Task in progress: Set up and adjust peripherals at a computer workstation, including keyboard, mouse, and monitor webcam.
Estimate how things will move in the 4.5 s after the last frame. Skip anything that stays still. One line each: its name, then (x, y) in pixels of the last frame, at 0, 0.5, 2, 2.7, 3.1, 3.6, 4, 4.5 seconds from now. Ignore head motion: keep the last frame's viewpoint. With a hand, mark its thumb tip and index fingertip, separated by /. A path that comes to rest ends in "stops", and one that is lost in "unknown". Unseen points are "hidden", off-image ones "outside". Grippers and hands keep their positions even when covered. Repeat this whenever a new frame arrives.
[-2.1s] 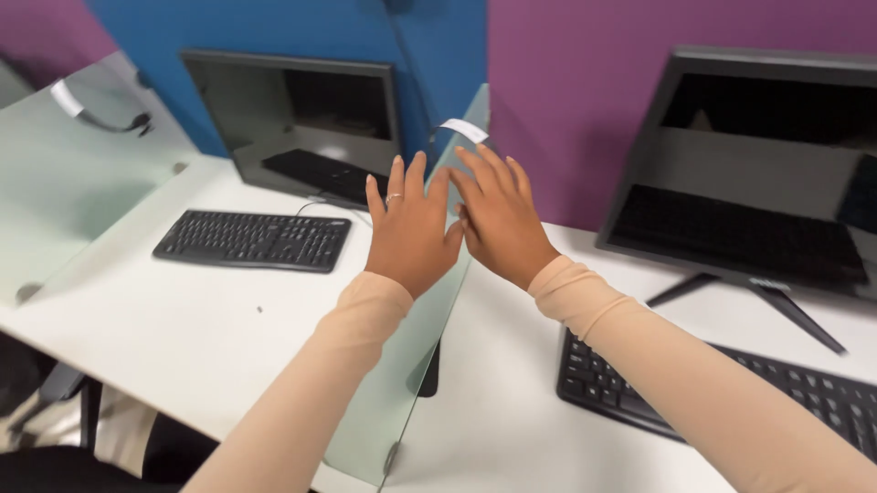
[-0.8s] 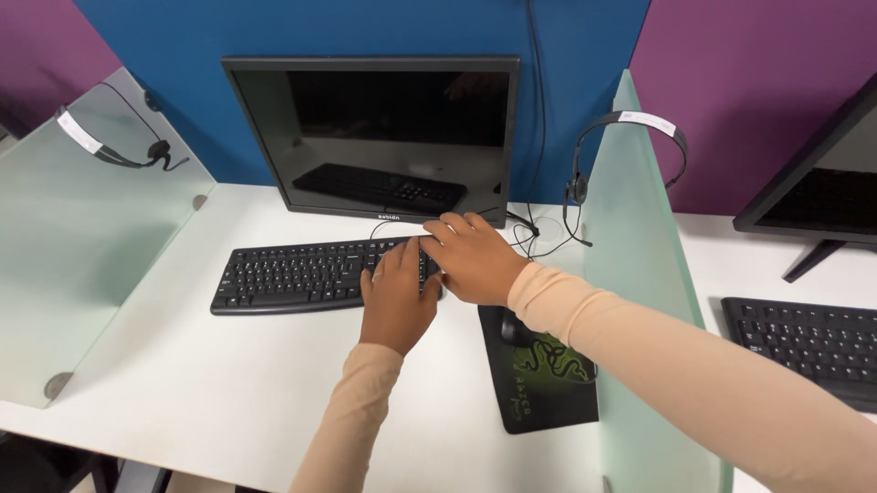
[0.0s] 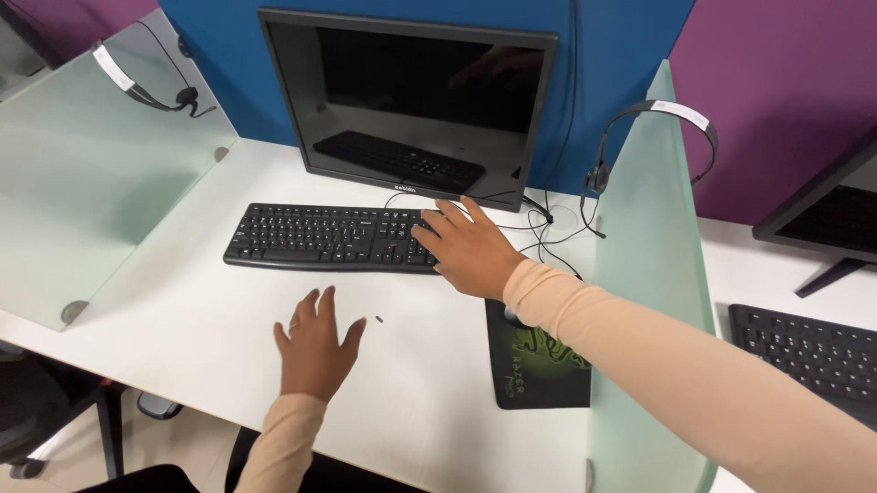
left hand: (364, 322)/(330, 288) (429, 272)/(405, 230) (440, 244)/(406, 212) (447, 229)/(415, 202) (444, 231)/(407, 198) (437, 241)/(411, 200) (460, 234)/(443, 195) (474, 228)/(451, 196)
right hand: (442, 267)/(418, 226) (443, 250)/(432, 215) (442, 220)/(449, 195) (453, 210)/(450, 196) (450, 223)/(454, 195) (473, 221)/(475, 188) (502, 222)/(504, 184) (502, 233)/(504, 196)

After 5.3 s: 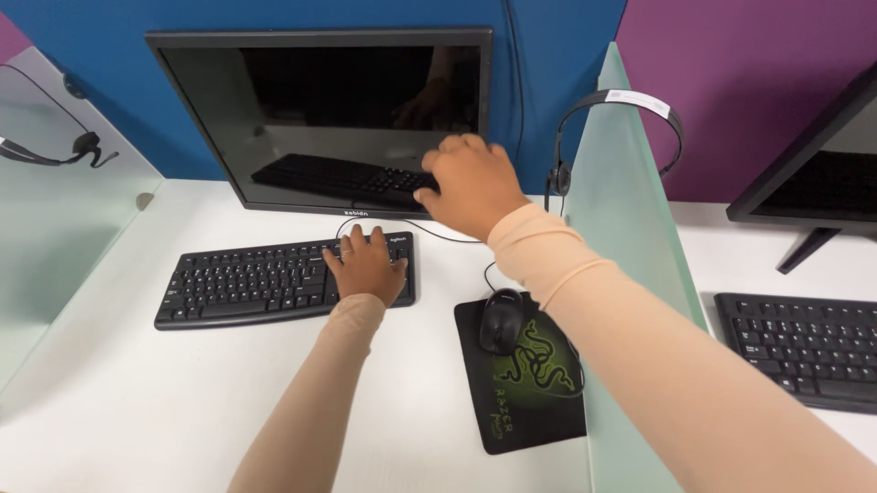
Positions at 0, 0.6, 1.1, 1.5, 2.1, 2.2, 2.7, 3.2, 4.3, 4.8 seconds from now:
left hand: (402, 265)/(373, 230) (419, 271)/(389, 241) (407, 284)/(375, 253) (411, 282)/(381, 247) (426, 274)/(400, 239) (425, 274)/(398, 239) (392, 291)/(363, 258) (382, 315)/(354, 292) (376, 273)/(353, 235) (392, 270)/(369, 230)
right hand: (422, 197)/(429, 173) (426, 205)/(428, 180) (426, 189)/(430, 163) (422, 195)/(425, 172) (419, 216)/(424, 195) (421, 220)/(428, 201) (431, 228)/(436, 202) (441, 230)/(448, 206) (419, 209)/(429, 186) (418, 226)/(419, 190)

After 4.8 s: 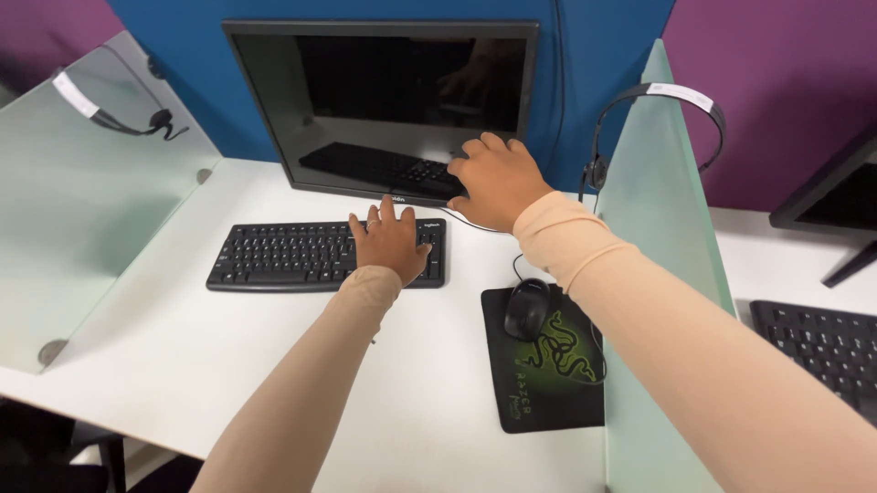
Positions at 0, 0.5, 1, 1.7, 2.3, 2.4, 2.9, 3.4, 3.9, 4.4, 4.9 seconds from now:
black wired mouse: (528, 310) (528, 310) (526, 307) (525, 305) (502, 289) (485, 275) (417, 278) (399, 275) (435, 313) (469, 346) (488, 341)
left hand: (426, 251)/(405, 213) (396, 245)/(374, 209) (380, 253)/(373, 219) (419, 280)/(428, 249) (467, 268)/(486, 302) (457, 264)/(483, 311) (454, 259)/(488, 277) (450, 209)/(481, 220) (418, 194)/(428, 206) (374, 221)/(383, 215) (365, 228)/(383, 228)
right hand: (455, 208)/(457, 174) (429, 197)/(432, 168) (423, 260)/(427, 227) (484, 296)/(522, 273) (484, 269)/(506, 256) (462, 263)/(490, 241) (380, 286)/(408, 248) (371, 274)/(388, 242) (414, 288)/(450, 278) (444, 314)/(457, 298) (484, 299)/(456, 298)

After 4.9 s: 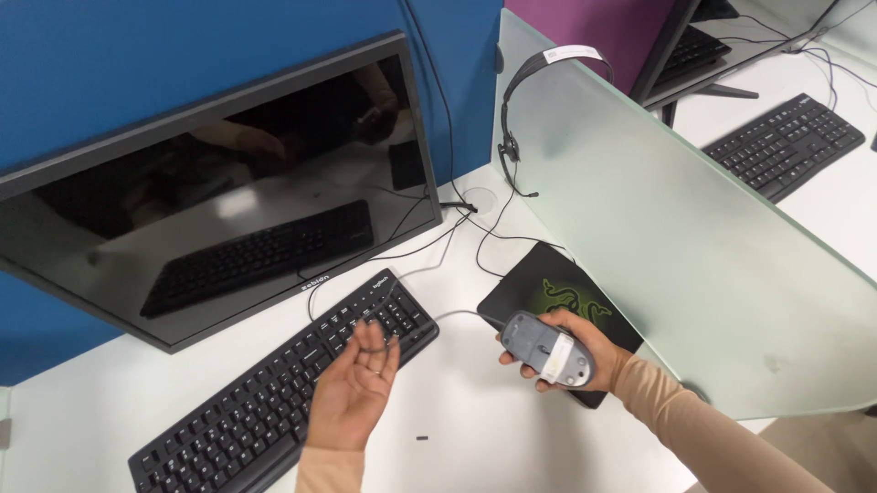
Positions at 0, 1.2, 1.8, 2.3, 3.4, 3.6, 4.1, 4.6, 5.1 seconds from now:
black wired mouse: (545, 349) (509, 331) (503, 329) (526, 320) (543, 264) (539, 266) (559, 282) (548, 323) (545, 333)
black mouse pad with green logo: (560, 318) (560, 318) (560, 318) (560, 318) (510, 356) (555, 398) (607, 408) (557, 349) (555, 340)
left hand: (349, 340)/(364, 325) (496, 355)/(524, 355) (489, 354)/(520, 357) (519, 356)/(494, 350) (450, 341)/(473, 332) (489, 374)/(514, 372) (536, 382)/(561, 370) (491, 319)/(460, 308) (365, 341)/(379, 317)
right hand: (542, 317)/(502, 336) (516, 298)/(471, 313) (508, 296)/(476, 309) (519, 340)/(525, 292) (524, 280)/(535, 243) (522, 283)/(534, 247) (542, 300)/(553, 262) (536, 343)/(546, 297) (538, 356)/(538, 314)

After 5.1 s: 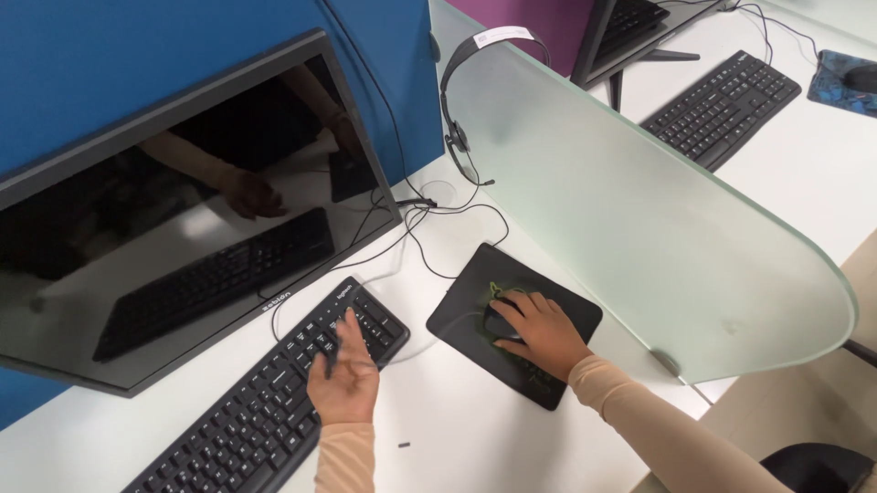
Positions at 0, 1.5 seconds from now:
black wired mouse: (507, 319) (527, 318)
left hand: (326, 347)/(340, 321) (359, 329)/(371, 324)
right hand: (499, 343)/(495, 301) (530, 283)/(540, 253)

